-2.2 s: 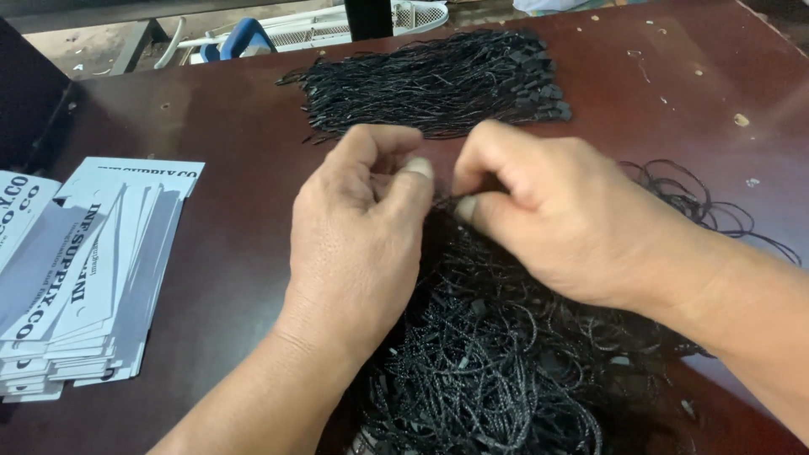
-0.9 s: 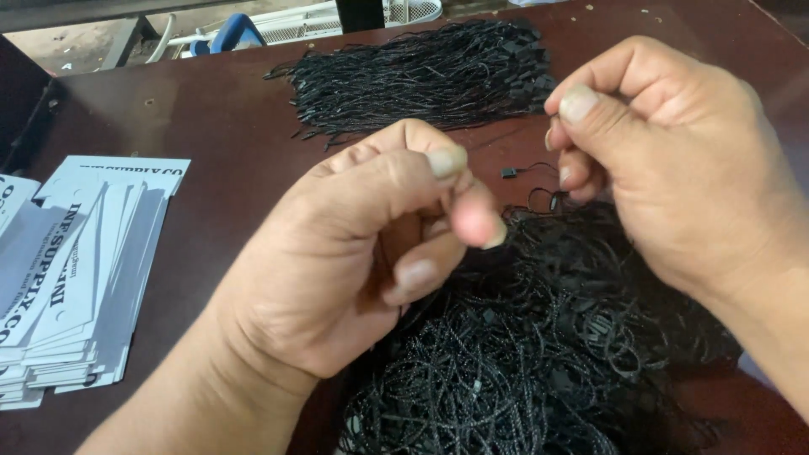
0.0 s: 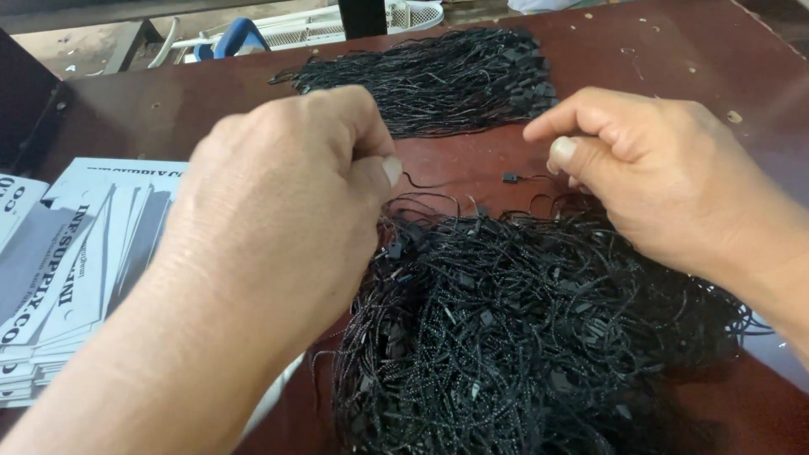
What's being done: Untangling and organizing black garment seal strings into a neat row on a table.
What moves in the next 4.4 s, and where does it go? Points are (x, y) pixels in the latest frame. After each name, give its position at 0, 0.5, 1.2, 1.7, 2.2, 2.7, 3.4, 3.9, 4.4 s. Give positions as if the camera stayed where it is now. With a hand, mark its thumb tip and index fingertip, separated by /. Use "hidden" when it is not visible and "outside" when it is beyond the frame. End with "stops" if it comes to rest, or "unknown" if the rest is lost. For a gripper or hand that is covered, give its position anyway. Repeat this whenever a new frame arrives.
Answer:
black seal string: (436, 185) (444, 144) (452, 141) (449, 133) (436, 136) hidden hidden hidden hidden
black seal string: hidden hidden hidden hidden hidden hidden (520, 219) (536, 182) (512, 184)
left hand: (371, 169)/(380, 194) (336, 149)/(345, 171) (336, 149)/(326, 172) (343, 141)/(328, 163) (306, 136)/(314, 124) (393, 153)/(418, 150) (396, 180)/(413, 178) (407, 177)/(427, 165) (526, 210)/(545, 161)
right hand: (564, 147)/(530, 146) (575, 137)/(551, 140) (560, 133)/(568, 140) (557, 119)/(569, 137) (550, 142)/(536, 137) (509, 220)/(499, 223) (528, 212)/(516, 215) (563, 147)/(522, 157) (509, 182)/(532, 150)

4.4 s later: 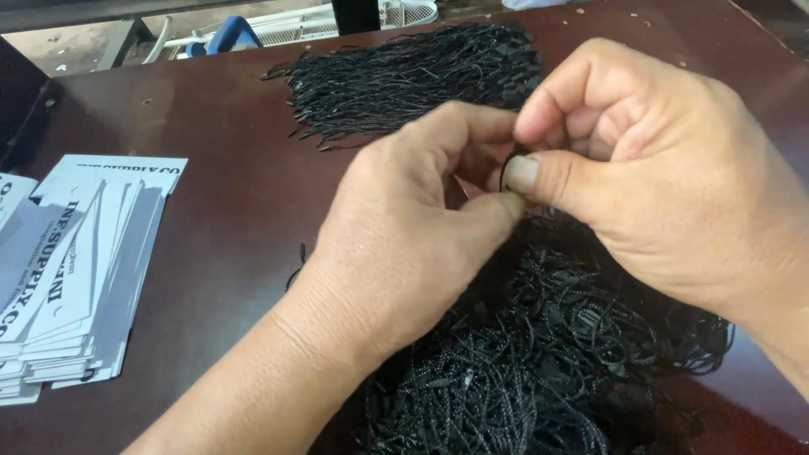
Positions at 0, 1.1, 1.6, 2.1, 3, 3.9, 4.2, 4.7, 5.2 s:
black seal string: (504, 174) (490, 186) (498, 149) (512, 113) (450, 155) (413, 142) (404, 147) (412, 138) (413, 138)
left hand: (519, 199)/(537, 150) (501, 148)/(476, 156) (554, 184)/(541, 104) (417, 109)/(432, 123) (328, 169)/(331, 187) stops
right hand: (501, 173)/(524, 141) (480, 201)/(487, 188) (491, 134)/(492, 118) (608, 92)/(618, 94) (563, 142)/(573, 158) (518, 160)/(462, 144) (511, 168)/(472, 153) (534, 139)/(503, 118) (529, 166)/(489, 149)

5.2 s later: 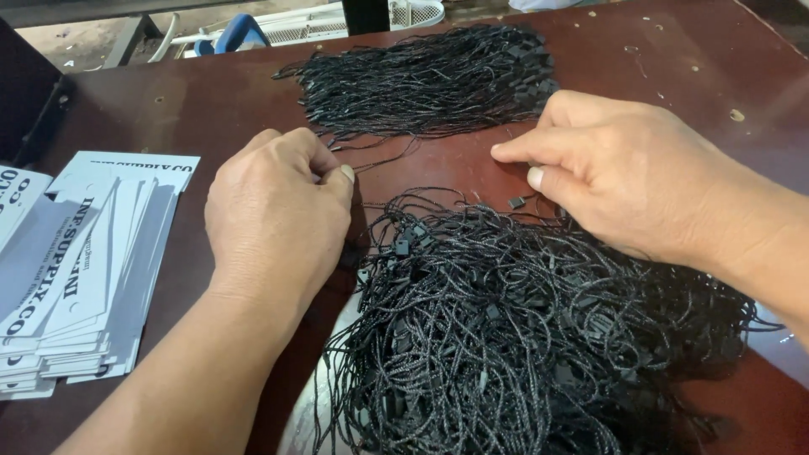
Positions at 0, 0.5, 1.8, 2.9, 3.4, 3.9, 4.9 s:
black seal string: (423, 142) (443, 136) hidden hidden hidden hidden hidden
black seal string: hidden hidden (569, 162) (477, 134) (428, 168) (457, 147) (451, 137)
left hand: (336, 170)/(337, 191) (334, 150)/(332, 167) (382, 115)/(379, 103) (377, 153)/(382, 170) (325, 161)/(336, 180) (340, 156)/(346, 177) (315, 134)/(324, 138)
right hand: (539, 170)/(498, 153) (571, 151)/(545, 129) (555, 132)/(553, 104) (588, 114)/(589, 108) (544, 154)/(546, 165) (573, 128)/(568, 145) (607, 96)/(593, 101)

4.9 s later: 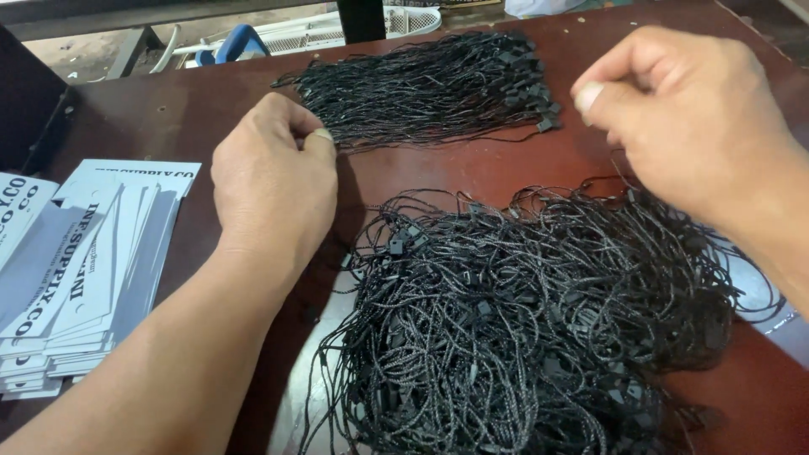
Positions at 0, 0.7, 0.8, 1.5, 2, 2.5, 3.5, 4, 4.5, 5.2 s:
black seal string: hidden hidden hidden (481, 210) (513, 199) (536, 161) (554, 165) (653, 166) (562, 135) (490, 122)
left hand: (312, 140)/(321, 144) (307, 142)/(323, 146) (308, 143)/(325, 147) (310, 140)/(326, 147) (450, 110)/(451, 90) (556, 190)/(541, 214) (481, 204)/(472, 221) (447, 295)/(488, 243) (578, 182)/(572, 156) (400, 124)/(420, 132)
right hand: (592, 100)/(579, 105) (524, 215)/(507, 220) (528, 193)/(505, 199) (495, 208)/(498, 220) (514, 185)/(510, 178) (554, 107)/(569, 106) (620, 107)/(611, 103) (685, 81)/(676, 81) (567, 70)/(570, 73) (588, 95)/(572, 95)

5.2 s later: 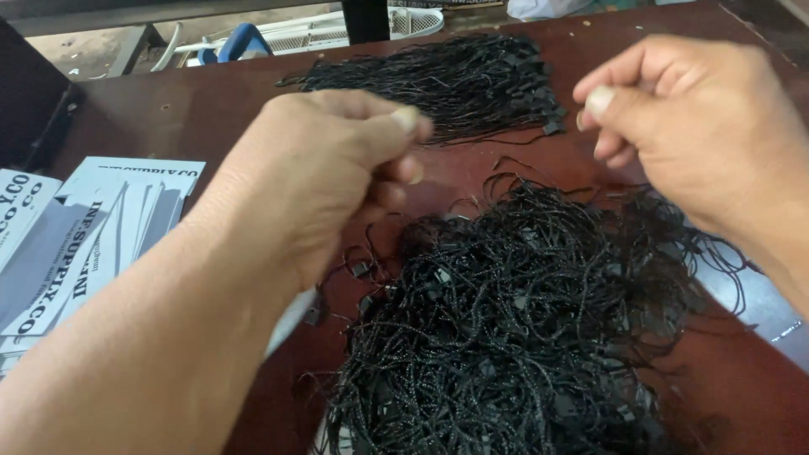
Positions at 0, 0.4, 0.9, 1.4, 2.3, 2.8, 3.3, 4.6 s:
black seal string: (499, 124) (461, 142) (449, 150) (450, 138) (445, 142) (445, 142) (445, 142) hidden
black seal string: hidden hidden hidden hidden hidden hidden (468, 220) (488, 211)
left hand: (410, 125)/(430, 133) (340, 139)/(344, 169) (327, 161)/(339, 176) (332, 150)/(335, 160) (329, 134)/(326, 137) (329, 135)/(327, 142) (330, 135)/(327, 140) (459, 210)/(460, 200)
right hand: (598, 98)/(581, 98) (586, 123)/(584, 132) (565, 133)/(568, 145) (563, 120)/(568, 130) (487, 229)/(487, 230) (471, 225)/(473, 211) (481, 214)/(494, 234) (514, 209)/(488, 198)

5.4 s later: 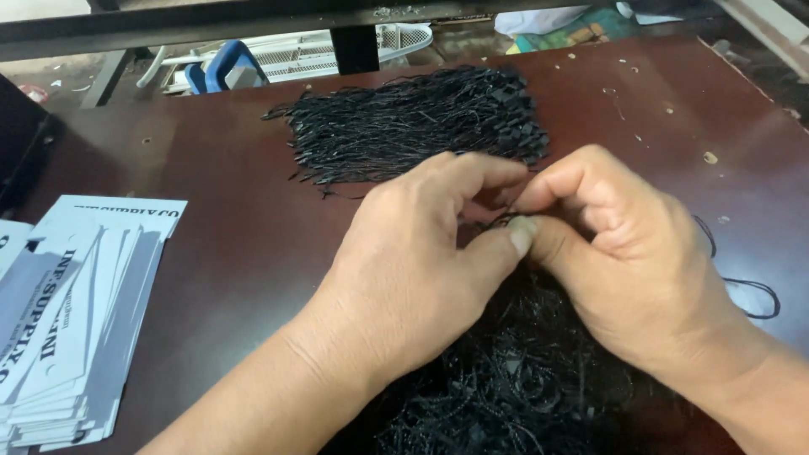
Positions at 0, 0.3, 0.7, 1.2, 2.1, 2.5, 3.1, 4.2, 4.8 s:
black seal string: (506, 220) (536, 207) (512, 219) (507, 229) (537, 201) (575, 197) (531, 181) (431, 185) (432, 179)
left hand: (523, 231)/(527, 181) (529, 223)/(521, 238) (472, 216)/(482, 229) (418, 224)/(432, 239) (496, 204)/(507, 242) (443, 245)/(460, 283) (436, 224)/(462, 260) (313, 183)/(326, 203) (319, 178)/(326, 185)
right hand: (513, 224)/(527, 212) (549, 172)/(539, 186) (544, 243)/(551, 226) (579, 218)/(581, 236) (570, 190)/(551, 159) (701, 120)/(697, 100) (620, 116)/(634, 105) (555, 174)/(542, 187) (541, 163)/(551, 167)

